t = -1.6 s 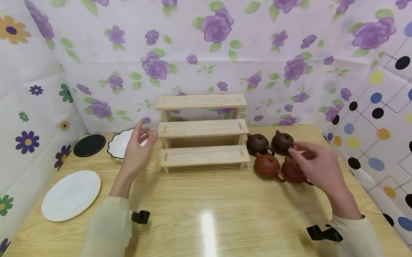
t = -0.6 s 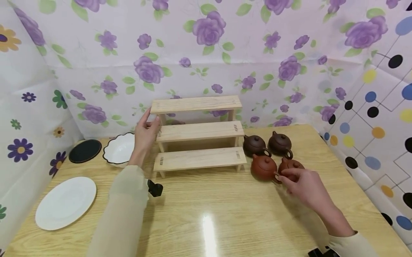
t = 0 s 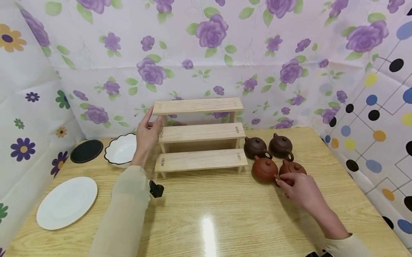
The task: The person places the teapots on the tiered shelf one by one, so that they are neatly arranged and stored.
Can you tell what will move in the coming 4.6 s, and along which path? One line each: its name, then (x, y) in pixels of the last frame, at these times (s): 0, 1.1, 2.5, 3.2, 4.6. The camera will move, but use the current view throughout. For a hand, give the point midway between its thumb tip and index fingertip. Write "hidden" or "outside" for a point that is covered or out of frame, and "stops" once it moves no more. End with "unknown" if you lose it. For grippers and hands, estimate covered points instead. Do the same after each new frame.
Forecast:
red-brown clay teapot: (265, 169) (267, 165) (232, 137) (206, 116) (169, 99)
right hand: (272, 179) (276, 175) (247, 139) (222, 117) (183, 100)

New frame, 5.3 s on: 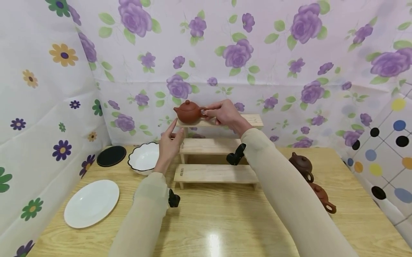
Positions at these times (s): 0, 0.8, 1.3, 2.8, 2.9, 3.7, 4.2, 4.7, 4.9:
right hand: (202, 113) (207, 113) (239, 100) (319, 169) (323, 175) (329, 196) (326, 199) (325, 202) (324, 202)

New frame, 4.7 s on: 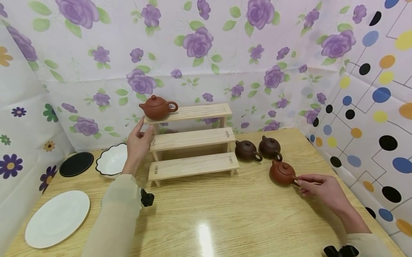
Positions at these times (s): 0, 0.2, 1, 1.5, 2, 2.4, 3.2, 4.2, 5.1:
red-brown clay teapot: (283, 173) (283, 173) (283, 173) (284, 171) (277, 158) (266, 144) (239, 117) (221, 104) (210, 103)
right hand: (293, 177) (292, 178) (293, 176) (295, 174) (290, 160) (278, 143) (252, 116) (233, 102) (222, 101)

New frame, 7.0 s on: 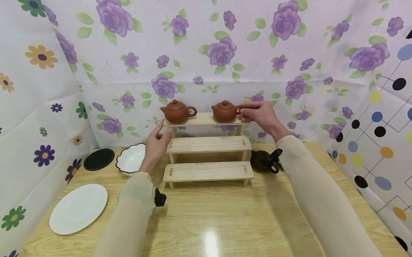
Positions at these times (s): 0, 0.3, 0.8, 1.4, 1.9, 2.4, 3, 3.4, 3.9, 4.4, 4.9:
left hand: (166, 124) (166, 123) (164, 132) (168, 146) stops
right hand: (238, 109) (246, 107) (267, 118) (279, 153) (275, 160) (272, 163) stops

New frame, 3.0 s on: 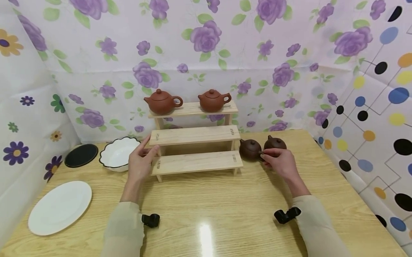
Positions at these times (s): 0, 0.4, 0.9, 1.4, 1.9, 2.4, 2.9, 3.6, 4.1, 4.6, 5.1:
dark brown clay teapot: (250, 150) (250, 149) (250, 149) (250, 149) (251, 149) (256, 140) (251, 130) (222, 126) (205, 128) (191, 130) (176, 129)
right hand: (258, 153) (258, 154) (258, 153) (258, 154) (259, 153) (266, 143) (262, 133) (234, 127) (219, 128) (205, 129) (190, 127)

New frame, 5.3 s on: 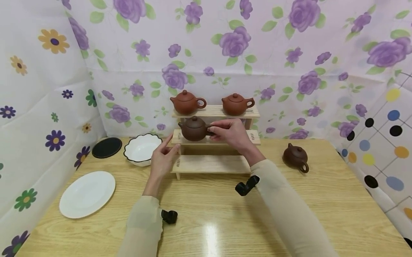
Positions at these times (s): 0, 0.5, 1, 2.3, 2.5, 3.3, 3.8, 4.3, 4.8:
dark brown clay teapot: (194, 129) (187, 130) stops
right hand: (207, 128) (200, 128) (197, 128) (198, 128) (198, 128) (220, 115) (269, 127) (296, 144) (304, 156)

